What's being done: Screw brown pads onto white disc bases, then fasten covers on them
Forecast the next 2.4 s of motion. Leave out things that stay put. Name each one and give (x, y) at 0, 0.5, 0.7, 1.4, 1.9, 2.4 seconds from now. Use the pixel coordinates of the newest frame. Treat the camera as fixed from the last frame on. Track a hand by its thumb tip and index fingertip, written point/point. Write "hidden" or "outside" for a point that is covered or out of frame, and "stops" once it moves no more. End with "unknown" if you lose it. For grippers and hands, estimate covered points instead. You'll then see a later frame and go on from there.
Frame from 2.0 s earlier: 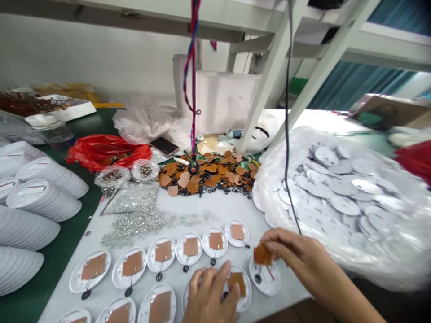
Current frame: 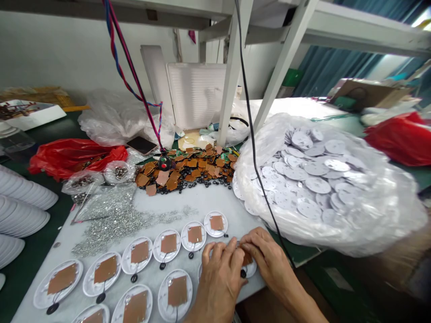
left hand: (243, 275)/(243, 255) (244, 275)/(244, 254) (244, 274)/(243, 255) (241, 275)/(243, 248) (248, 275)/(245, 255) (250, 270)/(248, 249)
right hand: (247, 241)/(242, 250) (248, 242)/(243, 253) (248, 242)/(247, 256) (248, 239)/(248, 254) (257, 250)/(247, 239) (265, 258)/(244, 246)

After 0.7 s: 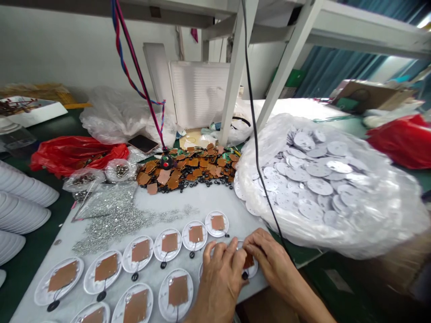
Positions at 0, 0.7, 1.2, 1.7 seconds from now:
right hand: (249, 242)/(248, 256) (249, 239)/(249, 254) (258, 251)/(247, 239) (265, 258)/(245, 246)

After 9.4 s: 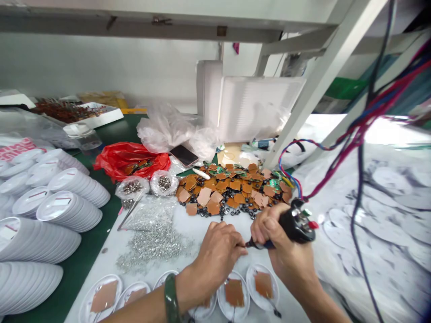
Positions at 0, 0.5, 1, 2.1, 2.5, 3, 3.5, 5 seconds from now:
black corded electric screwdriver: hidden (305, 246) (308, 261) (359, 290) (357, 290) (372, 302) (372, 296) (349, 273)
left hand: (246, 255)/(243, 252) (250, 274)/(246, 272) (245, 276)/(248, 284) (262, 294)/(259, 299) (268, 294)/(257, 300) (265, 292)/(261, 301) (262, 307)/(255, 296) (263, 295)/(268, 306)

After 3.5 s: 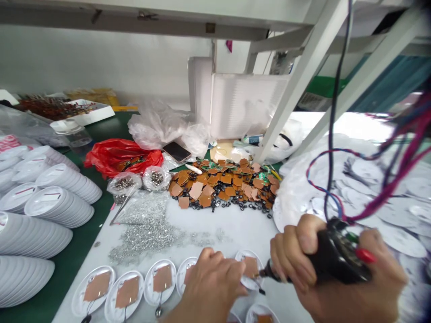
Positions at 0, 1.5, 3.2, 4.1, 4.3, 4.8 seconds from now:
black corded electric screwdriver: (327, 257) (312, 242) (258, 220) (271, 240) (252, 247) (233, 252)
left hand: (248, 287)/(242, 278) (250, 277)/(253, 285) (245, 282)/(242, 280) (225, 269)/(229, 275) (225, 297)/(224, 286) (229, 302)/(225, 284)
right hand: (368, 223)/(316, 254) (344, 208)/(309, 246) (277, 199)/(250, 217) (301, 208)/(263, 242) (275, 221)/(242, 252) (248, 232)/(220, 256)

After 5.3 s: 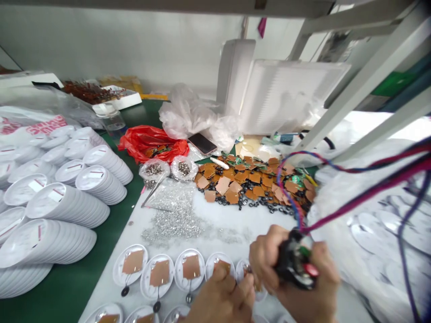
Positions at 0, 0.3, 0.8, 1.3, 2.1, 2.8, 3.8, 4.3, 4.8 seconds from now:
black corded electric screwdriver: (293, 261) (284, 228) (276, 228) (305, 234) (309, 245) (245, 250) (228, 224) (242, 230) (217, 240)
left hand: (253, 297)/(251, 288) (254, 301)/(250, 288) (231, 248)/(236, 251) (240, 245)/(243, 247) (246, 264)/(235, 263) (225, 302)/(222, 282) (225, 290)/(220, 283) (210, 250)/(206, 258) (195, 271)/(190, 271)
right hand: (321, 236)/(277, 263) (312, 204)/(275, 226) (307, 208)/(269, 228) (341, 209)/(289, 230) (361, 208)/(302, 242) (266, 219)/(230, 250) (248, 201)/(218, 224) (273, 196)/(230, 230) (253, 193)/(208, 241)

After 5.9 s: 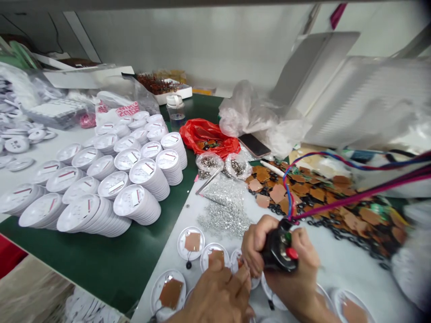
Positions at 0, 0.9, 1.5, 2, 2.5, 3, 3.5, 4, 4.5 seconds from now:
black corded electric screwdriver: (279, 249) (321, 244) (278, 252) (263, 246) (262, 219) (267, 223) (287, 221) (272, 220) (225, 236)
left hand: (256, 301)/(248, 277) (239, 262)/(240, 273) (261, 309)/(251, 278) (257, 304)/(248, 279) (256, 296)/(247, 279) (223, 249)/(227, 249) (228, 235)/(228, 239) (221, 249)/(223, 255) (229, 295)/(221, 271)
right hand: (292, 224)/(262, 252) (364, 206)/(315, 248) (293, 228)/(263, 255) (275, 222)/(249, 253) (277, 198)/(249, 219) (291, 198)/(253, 222) (323, 194)/(274, 218) (304, 185)/(263, 222) (244, 210)/(212, 241)

